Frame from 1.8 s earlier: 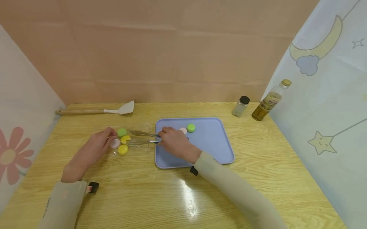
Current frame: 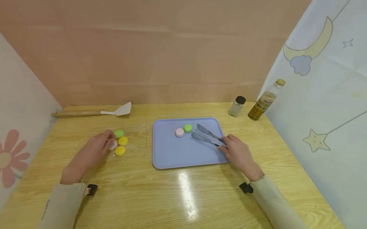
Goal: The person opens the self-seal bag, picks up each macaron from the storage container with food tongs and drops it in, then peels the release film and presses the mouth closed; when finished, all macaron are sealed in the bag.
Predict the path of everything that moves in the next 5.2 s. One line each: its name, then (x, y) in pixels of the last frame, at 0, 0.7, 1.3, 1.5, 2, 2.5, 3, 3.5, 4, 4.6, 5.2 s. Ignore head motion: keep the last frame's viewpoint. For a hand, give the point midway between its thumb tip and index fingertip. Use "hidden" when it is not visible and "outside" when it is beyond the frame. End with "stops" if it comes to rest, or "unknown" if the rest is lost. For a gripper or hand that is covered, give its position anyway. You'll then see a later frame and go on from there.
metal food tongs: (216, 141) (207, 136) (209, 133) (207, 132) (181, 135) (160, 136) (154, 135) (152, 134) (147, 134) (149, 134) (161, 135)
green macaron: (188, 128) (188, 128) (191, 123) (189, 121) (160, 129) (139, 134) (133, 135) (131, 134) (126, 132) stops
right hand: (224, 146) (213, 141) (216, 139) (214, 138) (189, 140) (167, 140) (160, 138) (158, 137) (152, 138) (155, 138) (169, 140)

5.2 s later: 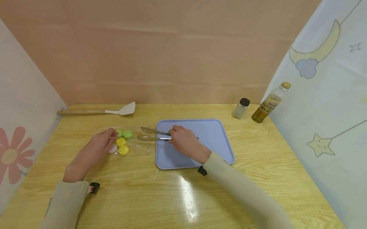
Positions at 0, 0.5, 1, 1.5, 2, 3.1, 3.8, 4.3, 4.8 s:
metal food tongs: (164, 135) (179, 138) (202, 142) (213, 146) (209, 143) (201, 139) (189, 139) (171, 141) (158, 141)
pink macaron: (182, 132) (182, 132) (182, 132) (182, 132) (182, 132) (182, 132) (167, 134) (148, 139) (136, 141)
right hand: (172, 140) (187, 142) (209, 148) (221, 151) (216, 148) (209, 145) (197, 145) (178, 146) (165, 146)

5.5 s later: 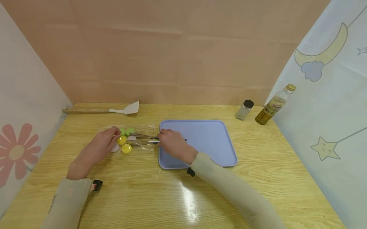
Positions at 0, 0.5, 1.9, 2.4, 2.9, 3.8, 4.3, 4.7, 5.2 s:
metal food tongs: (154, 139) (153, 140) (216, 141) (257, 152) (260, 156) (263, 163) stops
left hand: (120, 136) (119, 137) (119, 137) (119, 136) (119, 136) (121, 138) (121, 139) (125, 131) (135, 123)
right hand: (160, 144) (160, 144) (222, 147) (262, 160) (266, 168) (226, 159) (178, 177) (155, 180) (141, 172)

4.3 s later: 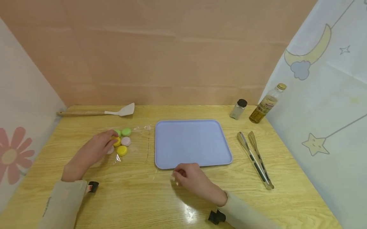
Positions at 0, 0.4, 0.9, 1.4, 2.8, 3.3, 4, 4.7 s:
green macaron: (126, 132) (126, 132) (126, 132) (126, 132) (124, 129) (123, 129) (115, 139) (115, 161)
pink macaron: (126, 141) (126, 141) (126, 141) (126, 141) (128, 138) (131, 134) (125, 139) (124, 155)
clear self-seal bag: (128, 144) (128, 144) (128, 144) (129, 143) (125, 140) (128, 135) (123, 134) (122, 145)
left hand: (118, 140) (121, 133) (131, 124) (140, 127) (130, 117) (117, 110) (95, 109) (88, 130)
right hand: (175, 176) (152, 180) (138, 173) (133, 163) (140, 157) (147, 145) (152, 128) (148, 136)

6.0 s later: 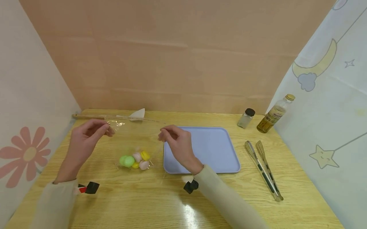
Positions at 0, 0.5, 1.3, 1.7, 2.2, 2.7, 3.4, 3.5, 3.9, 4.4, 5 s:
thin release film strip: hidden hidden hidden hidden hidden hidden hidden hidden (137, 118) (141, 119) (129, 116)
right hand: (162, 132) (162, 131) (164, 129) (146, 121) (110, 120) (109, 120) (107, 123) (107, 122) (109, 121) (111, 118) (129, 111)

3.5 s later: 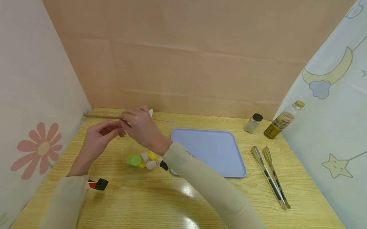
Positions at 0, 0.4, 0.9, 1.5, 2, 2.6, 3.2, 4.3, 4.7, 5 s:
thin release film strip: hidden (146, 118) (150, 119) (140, 115) (153, 114) (191, 111) (227, 113) (209, 159) (209, 153) (208, 154)
right hand: (118, 121) (120, 119) (122, 117) (139, 110) (167, 106) (213, 102) (239, 104) (212, 159) (213, 151) (213, 143)

